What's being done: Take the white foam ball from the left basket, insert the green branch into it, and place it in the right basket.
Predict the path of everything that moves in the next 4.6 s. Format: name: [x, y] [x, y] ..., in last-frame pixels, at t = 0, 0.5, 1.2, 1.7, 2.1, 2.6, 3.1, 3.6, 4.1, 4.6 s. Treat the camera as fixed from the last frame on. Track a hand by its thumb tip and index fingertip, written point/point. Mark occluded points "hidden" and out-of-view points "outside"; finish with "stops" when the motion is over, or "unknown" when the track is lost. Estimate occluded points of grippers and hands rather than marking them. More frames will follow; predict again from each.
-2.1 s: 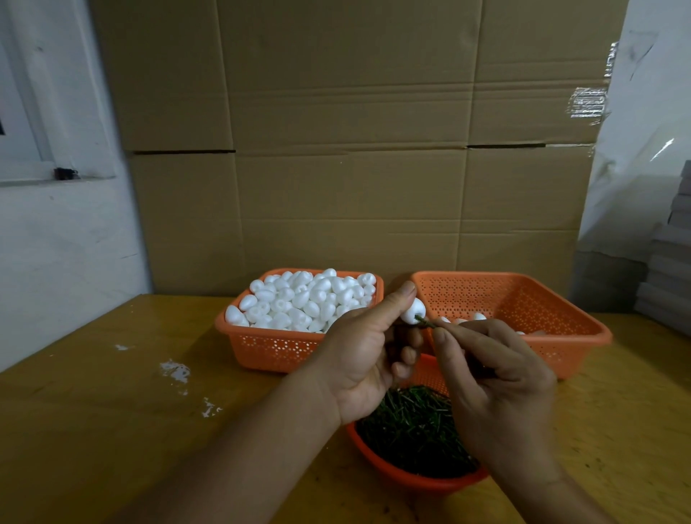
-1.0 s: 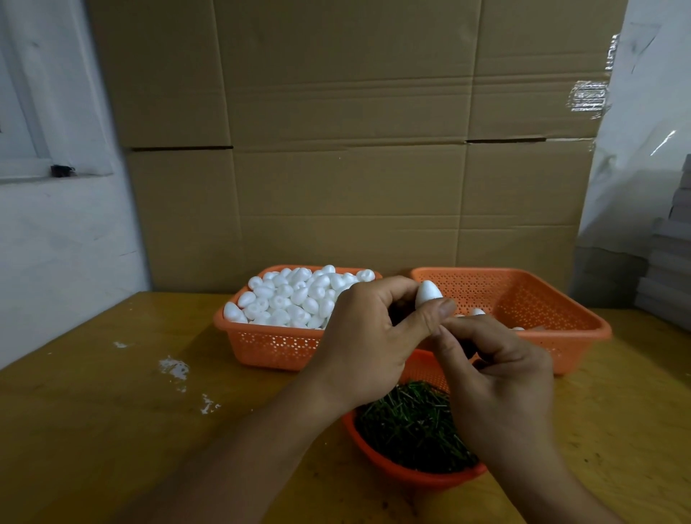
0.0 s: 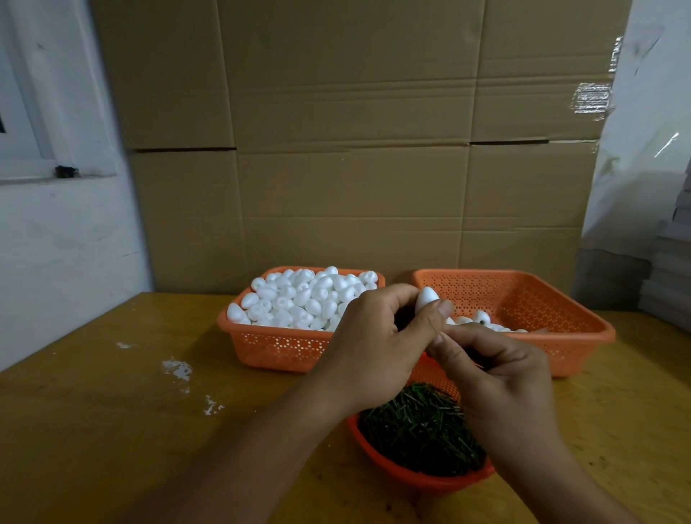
white foam ball: [428, 300] [461, 289] [475, 315] stops
white foam ball: hidden hidden hidden hidden hidden hidden hidden [380, 297] [407, 332] [415, 318]
left hand: [449, 302]/[440, 335] [450, 375]/[432, 385] [451, 405]/[421, 404] [366, 320]/[374, 325] [338, 306]/[343, 301] [353, 334]/[350, 325] [346, 300]/[346, 294] [386, 298]/[388, 281] [412, 326]/[430, 329] [425, 328]/[432, 316]
right hand: [434, 338]/[421, 331] [463, 298]/[463, 309] [467, 312]/[495, 327] [459, 313]/[455, 297] [434, 353]/[432, 325] [438, 361]/[437, 332] [431, 366]/[430, 337] [424, 373]/[426, 339] [411, 405]/[410, 400] [404, 416]/[417, 414]

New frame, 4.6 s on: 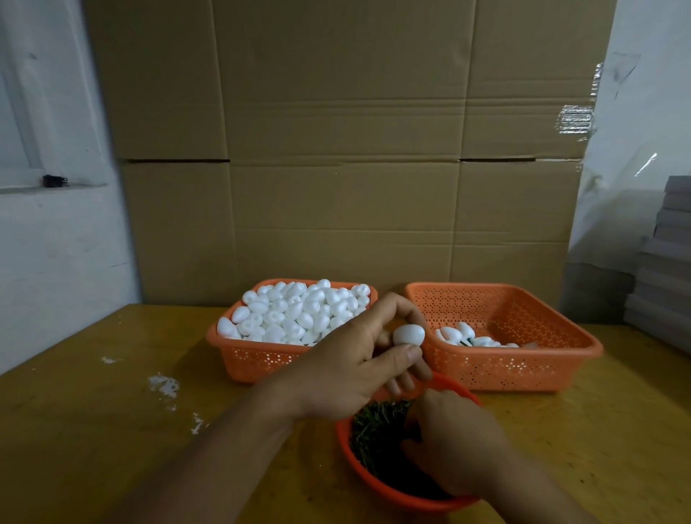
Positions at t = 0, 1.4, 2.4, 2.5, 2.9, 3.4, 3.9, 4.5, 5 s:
white foam ball: [408, 336] [409, 333] [423, 330] [426, 328] [427, 324] [427, 323] [432, 314] [473, 300] [466, 330]
left hand: [418, 346]/[425, 334] [416, 315]/[423, 334] [428, 327]/[429, 322] [431, 327]/[433, 319] [435, 329]/[447, 322] [434, 327]/[445, 324] [436, 320]/[447, 310] [365, 272]/[349, 246] [342, 271]/[340, 257]
right hand: [397, 435]/[409, 432] [427, 364]/[424, 350] [429, 356]/[429, 353] [429, 356]/[431, 356] [429, 354]/[428, 359] [427, 354]/[423, 361] [434, 351]/[428, 355] [474, 314]/[475, 319] [463, 326]/[488, 345]

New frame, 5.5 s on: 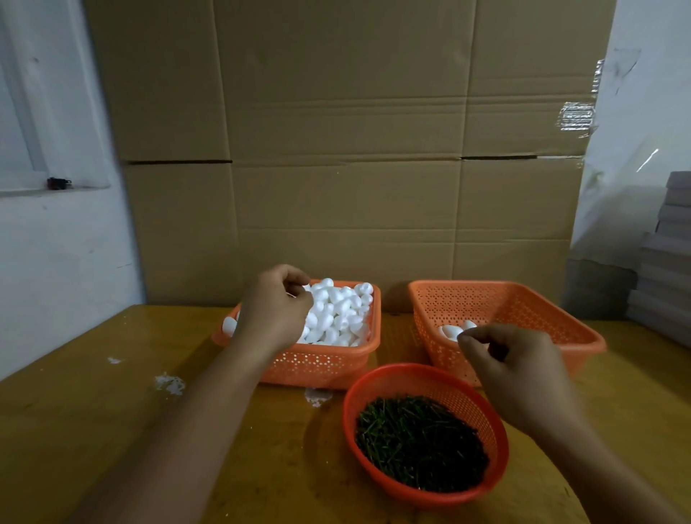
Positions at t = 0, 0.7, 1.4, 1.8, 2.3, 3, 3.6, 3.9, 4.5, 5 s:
white foam ball: hidden hidden hidden hidden [377, 323] [413, 338] [412, 334] [403, 320] [400, 317] [408, 329]
left hand: [302, 291]/[311, 280] [327, 321]/[324, 307] [335, 297]/[333, 299] [339, 307]/[344, 302] [381, 334]/[371, 320] [421, 350]/[431, 339] [417, 317]/[412, 345] [409, 303]/[405, 331] [409, 294]/[401, 330] [423, 303]/[403, 337]
right hand: [462, 335]/[455, 337] [442, 358]/[435, 361] [442, 359]/[434, 363] [439, 361]/[433, 364] [434, 367]/[428, 374] [388, 453]/[422, 442] [414, 402]/[434, 429] [416, 371]/[413, 390] [433, 357]/[434, 342] [428, 354]/[427, 344]

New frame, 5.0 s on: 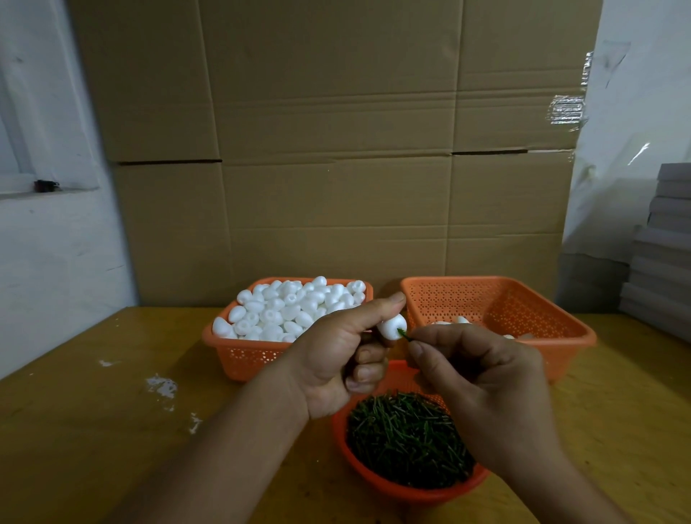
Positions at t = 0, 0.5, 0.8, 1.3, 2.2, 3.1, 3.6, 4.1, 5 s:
white foam ball: [393, 326] [400, 331] [403, 331] [403, 307] [417, 307] [418, 306] [426, 305] [429, 303] [457, 287]
left hand: [408, 300]/[389, 334] [418, 305]/[397, 337] [421, 305]/[398, 331] [429, 305]/[406, 330] [439, 306]/[414, 336] [442, 306]/[413, 337] [460, 326]/[428, 302] [451, 323]/[432, 315] [445, 390]/[424, 393]
right hand: [413, 351]/[411, 340] [410, 351]/[409, 352] [410, 350]/[410, 354] [416, 344]/[411, 344] [424, 343]/[408, 339] [422, 341]/[408, 331] [430, 338]/[416, 334] [435, 337]/[419, 332] [461, 298]/[459, 303]

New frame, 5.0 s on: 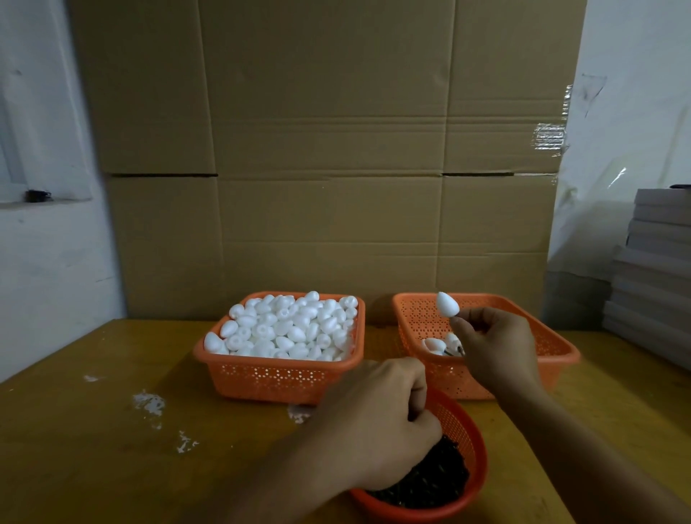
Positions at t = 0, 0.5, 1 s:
white foam ball: [447, 305] [450, 321] [448, 336]
right hand: [451, 316]/[449, 321] [466, 330]/[468, 350] [445, 331]/[470, 342]

